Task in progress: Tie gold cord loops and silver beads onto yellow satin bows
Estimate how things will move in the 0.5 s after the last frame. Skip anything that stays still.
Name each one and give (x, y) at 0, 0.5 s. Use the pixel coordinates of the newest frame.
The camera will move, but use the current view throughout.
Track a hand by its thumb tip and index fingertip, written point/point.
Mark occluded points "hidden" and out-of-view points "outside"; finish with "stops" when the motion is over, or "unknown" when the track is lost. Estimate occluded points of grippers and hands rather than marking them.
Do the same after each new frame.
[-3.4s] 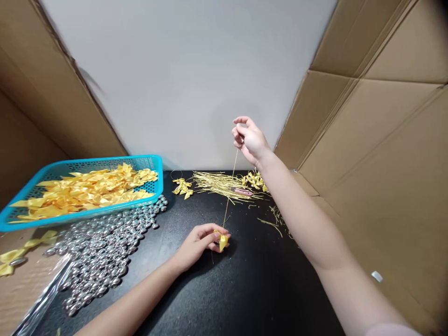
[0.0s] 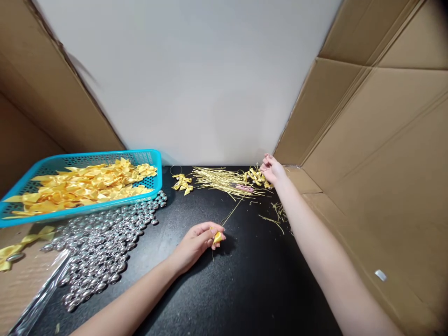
gold cord: (240, 201) (242, 216)
left hand: (220, 230)/(223, 231) (224, 241)/(228, 224)
right hand: (262, 153)/(260, 153) (246, 187)/(245, 183)

